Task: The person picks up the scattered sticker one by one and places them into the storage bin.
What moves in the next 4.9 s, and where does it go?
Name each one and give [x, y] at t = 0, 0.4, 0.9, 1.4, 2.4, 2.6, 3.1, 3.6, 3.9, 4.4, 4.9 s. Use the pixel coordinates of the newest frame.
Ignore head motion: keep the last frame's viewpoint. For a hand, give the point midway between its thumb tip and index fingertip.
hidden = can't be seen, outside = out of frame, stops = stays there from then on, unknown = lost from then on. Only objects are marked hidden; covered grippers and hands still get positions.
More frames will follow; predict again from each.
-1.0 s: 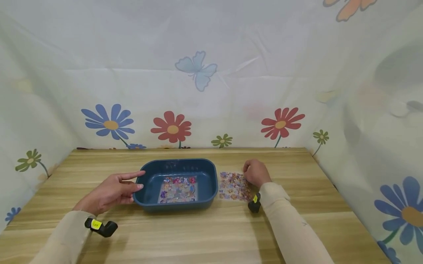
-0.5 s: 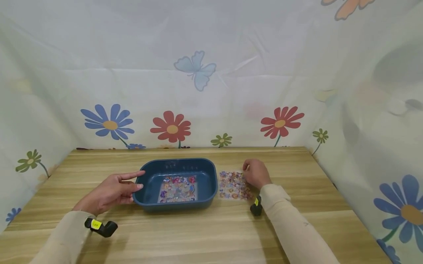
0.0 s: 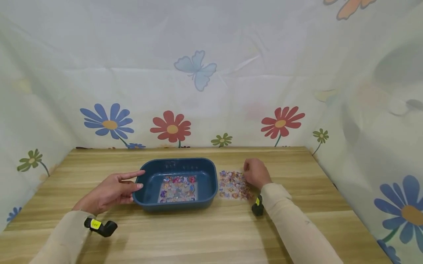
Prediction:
right hand: [240, 171] [240, 171] [241, 169] [241, 169] [243, 168] [243, 167] [244, 166] [244, 165] stops

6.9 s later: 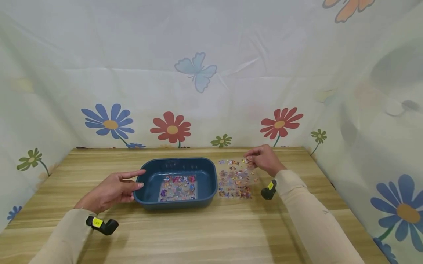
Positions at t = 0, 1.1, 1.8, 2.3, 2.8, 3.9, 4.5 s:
clear sheet of colorful stickers: [237, 173] [233, 172] [231, 173] [229, 173] [226, 172] [219, 173] [216, 172]
right hand: [241, 156] [237, 155] [234, 155] [232, 155] [230, 154] [224, 155] [222, 154]

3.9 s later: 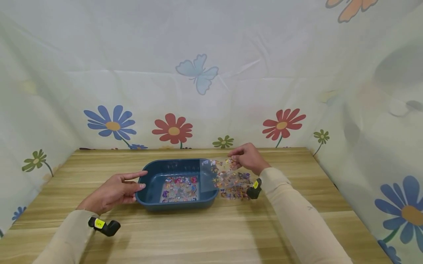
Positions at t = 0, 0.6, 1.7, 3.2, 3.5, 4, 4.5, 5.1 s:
clear sheet of colorful stickers: [221, 175] [218, 174] [212, 174] [200, 175] [197, 175] [191, 176] [188, 177] [184, 178]
right hand: [225, 156] [223, 156] [218, 156] [208, 158] [205, 158] [200, 160] [197, 159] [195, 160]

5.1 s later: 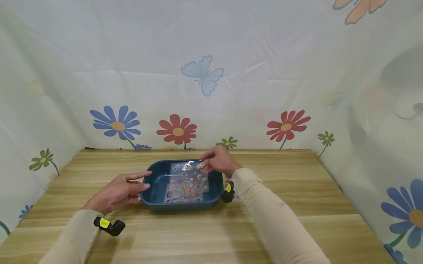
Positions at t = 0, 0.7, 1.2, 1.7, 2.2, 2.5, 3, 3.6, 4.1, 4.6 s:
clear sheet of colorful stickers: [188, 179] [186, 180] [185, 183] [184, 184] stops
right hand: [199, 161] [197, 162] [195, 164] [196, 164] stops

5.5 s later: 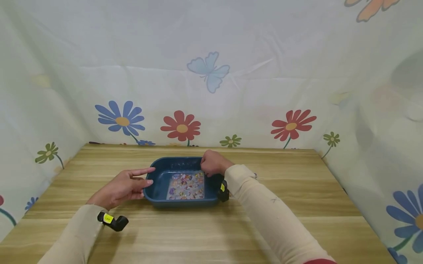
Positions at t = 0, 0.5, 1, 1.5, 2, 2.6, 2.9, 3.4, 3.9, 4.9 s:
right hand: [201, 169] [200, 166] [199, 162] [203, 161] [212, 161] [227, 159] [236, 160] [247, 159] [251, 167] [251, 172]

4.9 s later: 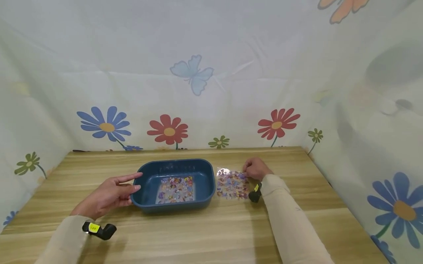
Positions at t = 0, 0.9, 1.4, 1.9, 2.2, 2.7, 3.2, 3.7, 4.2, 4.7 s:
right hand: [240, 172] [238, 170] [238, 165] [238, 164] [239, 164] [241, 163] [240, 160] [237, 160] [233, 159] [228, 160]

